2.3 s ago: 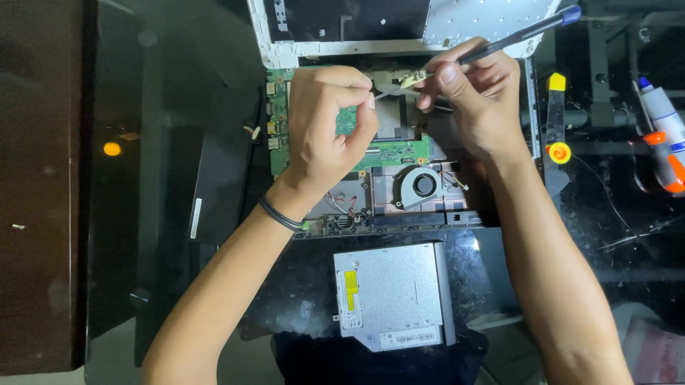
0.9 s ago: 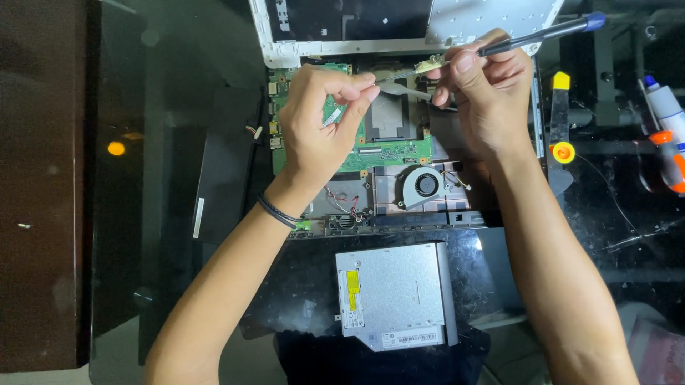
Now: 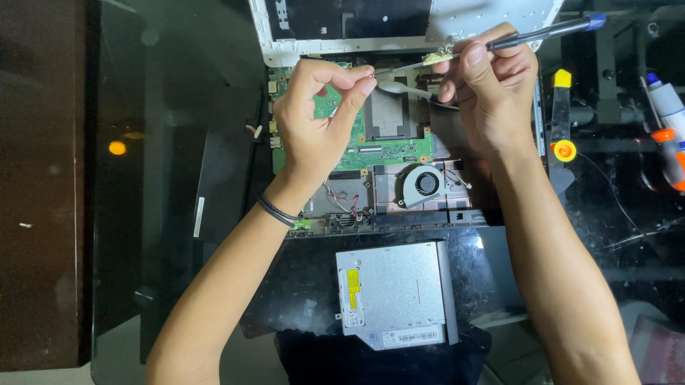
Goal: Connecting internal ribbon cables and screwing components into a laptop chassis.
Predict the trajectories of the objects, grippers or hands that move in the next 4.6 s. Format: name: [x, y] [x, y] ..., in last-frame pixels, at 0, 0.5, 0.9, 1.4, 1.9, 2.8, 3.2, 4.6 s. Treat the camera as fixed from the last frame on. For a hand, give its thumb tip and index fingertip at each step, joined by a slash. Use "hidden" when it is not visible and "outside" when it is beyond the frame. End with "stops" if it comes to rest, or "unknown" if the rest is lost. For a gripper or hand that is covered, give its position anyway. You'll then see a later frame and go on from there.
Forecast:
precision screwdriver with black handle and blue cap: [490, 46] [489, 47] [491, 48] [489, 48] [482, 53] [441, 76] [392, 105] [326, 139]
tiny dark screw: [374, 74] [375, 76] [374, 80] [378, 86] [383, 90] [362, 137] [308, 173] [258, 183]
left hand: [369, 83]/[348, 90] [372, 84]/[356, 93] [369, 84]/[360, 95] [383, 97]/[373, 80] [374, 88]/[375, 92] [221, 65]/[284, 68] [226, 68]/[294, 72] [208, 64]/[280, 74]
right hand: [469, 51]/[465, 56] [464, 54]/[461, 55] [459, 60]/[462, 58] [457, 60]/[452, 63] [471, 58]/[453, 44] [467, 49]/[459, 55] [402, 97]/[400, 88] [316, 146]/[322, 135]

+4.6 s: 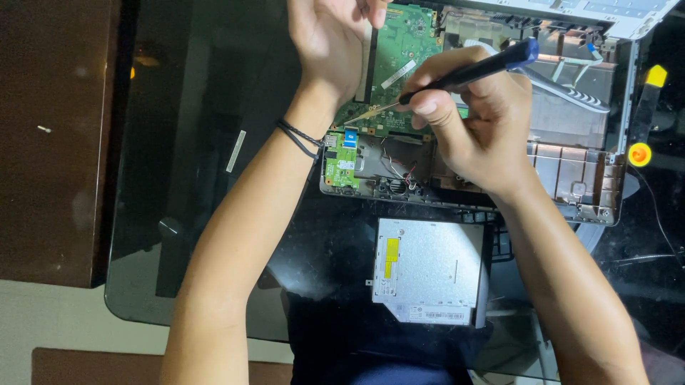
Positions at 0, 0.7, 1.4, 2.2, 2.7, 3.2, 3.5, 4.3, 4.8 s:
precision screwdriver with black handle and blue cap: [428, 90] [408, 95] [473, 74] [507, 62] [460, 89] [522, 66] stops
tiny dark screw: [335, 127] [340, 126] [373, 128] [400, 145] [406, 181] [433, 141] [434, 136] [428, 137] [429, 136]
left hand: outside/[370, 6] outside outside outside outside outside/[398, 6] outside/[399, 5] outside/[392, 8] outside/[392, 9]
right hand: [419, 95]/[419, 84] [393, 107]/[387, 106] [469, 71]/[464, 68] [549, 24]/[525, 40] [466, 71]/[451, 93] [562, 38]/[530, 48] [554, 35]/[525, 53] [555, 40]/[522, 56] [553, 44]/[523, 61]

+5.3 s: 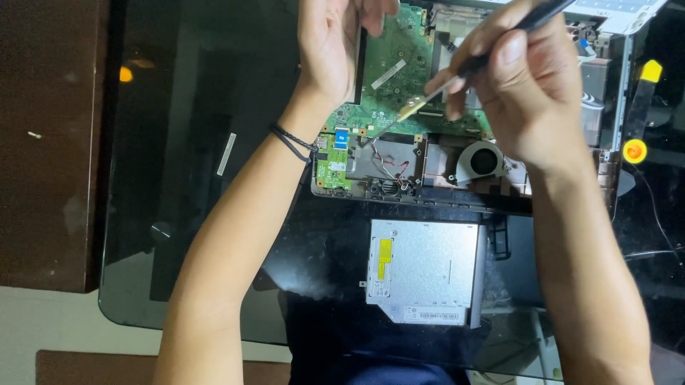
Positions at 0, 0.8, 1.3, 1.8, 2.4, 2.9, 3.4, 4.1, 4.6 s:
precision screwdriver with black handle and blue cap: [466, 71] [436, 81] [534, 52] [390, 136] [387, 136] [392, 120] [392, 118] [389, 123] [391, 129]
right hand: [502, 49]/[484, 53] [445, 77]/[435, 68] [519, 59]/[502, 56] [352, 154]/[348, 146] [356, 125]/[339, 130] [356, 130]/[336, 137] [381, 135]/[334, 133] [361, 142]/[332, 127] [354, 130]/[359, 142]

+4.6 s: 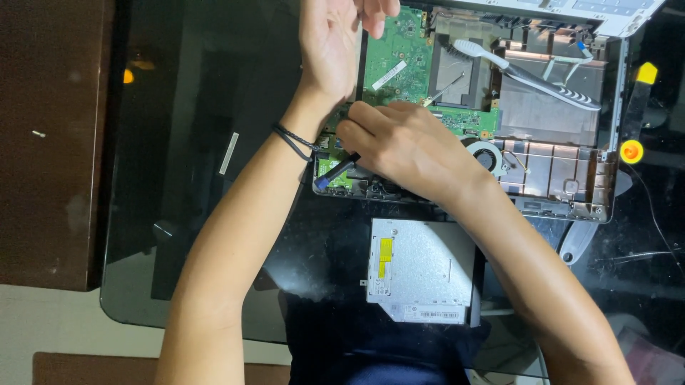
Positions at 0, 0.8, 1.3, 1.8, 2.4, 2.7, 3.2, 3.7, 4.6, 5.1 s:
precision screwdriver with black handle and blue cap: [392, 129] [394, 126] [395, 121] [400, 116] [404, 113] [403, 115] [405, 115] [406, 116] [489, 114] [501, 79]
short white ribbon cable with blue tab: hidden hidden hidden hidden hidden [341, 133] [343, 130] [343, 127] [342, 121] [348, 114]
left hand: outside/[383, 10] outside/[384, 10] outside/[382, 8] outside [315, 127]/[331, 113] [315, 123]/[329, 112] [315, 135]/[329, 119] [325, 144]/[333, 122] [331, 117]/[333, 121] [344, 111]/[334, 112]
right hand: [355, 130]/[360, 142] [353, 136]/[335, 135] [353, 126]/[333, 124] [359, 114]/[353, 118] [353, 126]/[351, 118] [358, 132]/[350, 118] [353, 139]/[348, 116] [353, 133]/[352, 117] [500, 109]/[461, 99] [556, 63]/[514, 53]

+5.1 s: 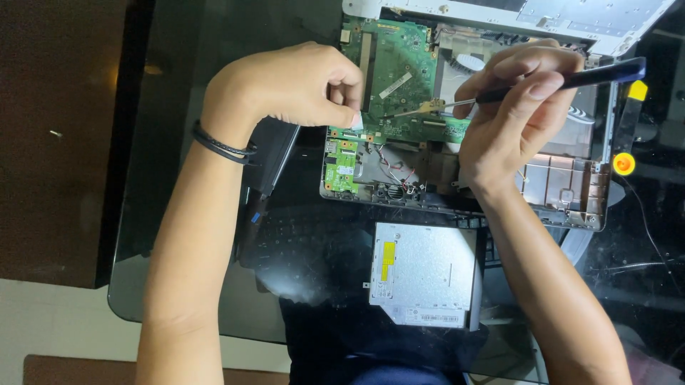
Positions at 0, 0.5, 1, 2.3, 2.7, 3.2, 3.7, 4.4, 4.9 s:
precision screwdriver with black handle and blue cap: [503, 94] [509, 94] [505, 96] [440, 123] [481, 82] [489, 81] [495, 81] [501, 80] [504, 83]
short white ribbon cable with blue tab: [356, 122] [368, 104] [368, 116] stops
tiny dark screw: hidden hidden hidden hidden [364, 121] [371, 116] [375, 115] [377, 101] [377, 88]
left hand: [352, 119]/[343, 120] [365, 101]/[351, 104] [361, 107]/[356, 113] [335, 128]/[343, 113] [338, 133]/[355, 125] [366, 128]/[360, 128] [368, 114]/[364, 123] [369, 106]/[366, 107] [374, 96]/[362, 97]
right hand: [553, 81]/[515, 70] [559, 78]/[523, 72] [553, 78]/[520, 72] [454, 122]/[441, 113] [529, 59]/[496, 68] [544, 57]/[504, 65] [550, 57]/[510, 65] [555, 60]/[512, 69] [547, 74]/[525, 70]

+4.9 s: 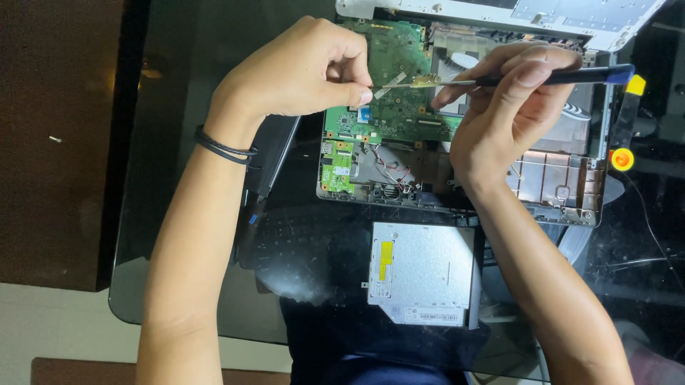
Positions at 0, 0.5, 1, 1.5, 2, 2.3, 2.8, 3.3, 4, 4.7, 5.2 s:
precision screwdriver with black handle and blue cap: [496, 80] [499, 74] [446, 117] [433, 130] [411, 133] [378, 110] [371, 85] [371, 83] [360, 99] [366, 99] [375, 97]
tiny dark screw: [371, 88] [371, 89] [348, 130] [344, 142] [342, 143] [341, 143] [340, 142] [340, 142] [331, 144] stops
left hand: [369, 95]/[357, 96] [369, 102]/[364, 92] [326, 122]/[336, 109] [329, 126]/[337, 112] [327, 129]/[337, 113] [334, 127]/[326, 106] [371, 118]/[382, 58] [386, 89]/[414, 81] [358, 88]/[383, 79] [375, 86]/[379, 101] [383, 121]/[386, 112]
right hand: [538, 71]/[516, 67] [550, 58]/[515, 62] [463, 113]/[452, 104] [449, 128]/[437, 121] [407, 141]/[391, 129] [359, 131]/[342, 105] [357, 107]/[360, 98] [353, 121]/[344, 118] [381, 66]/[371, 40] [395, 61]/[377, 46] [372, 65]/[422, 42]

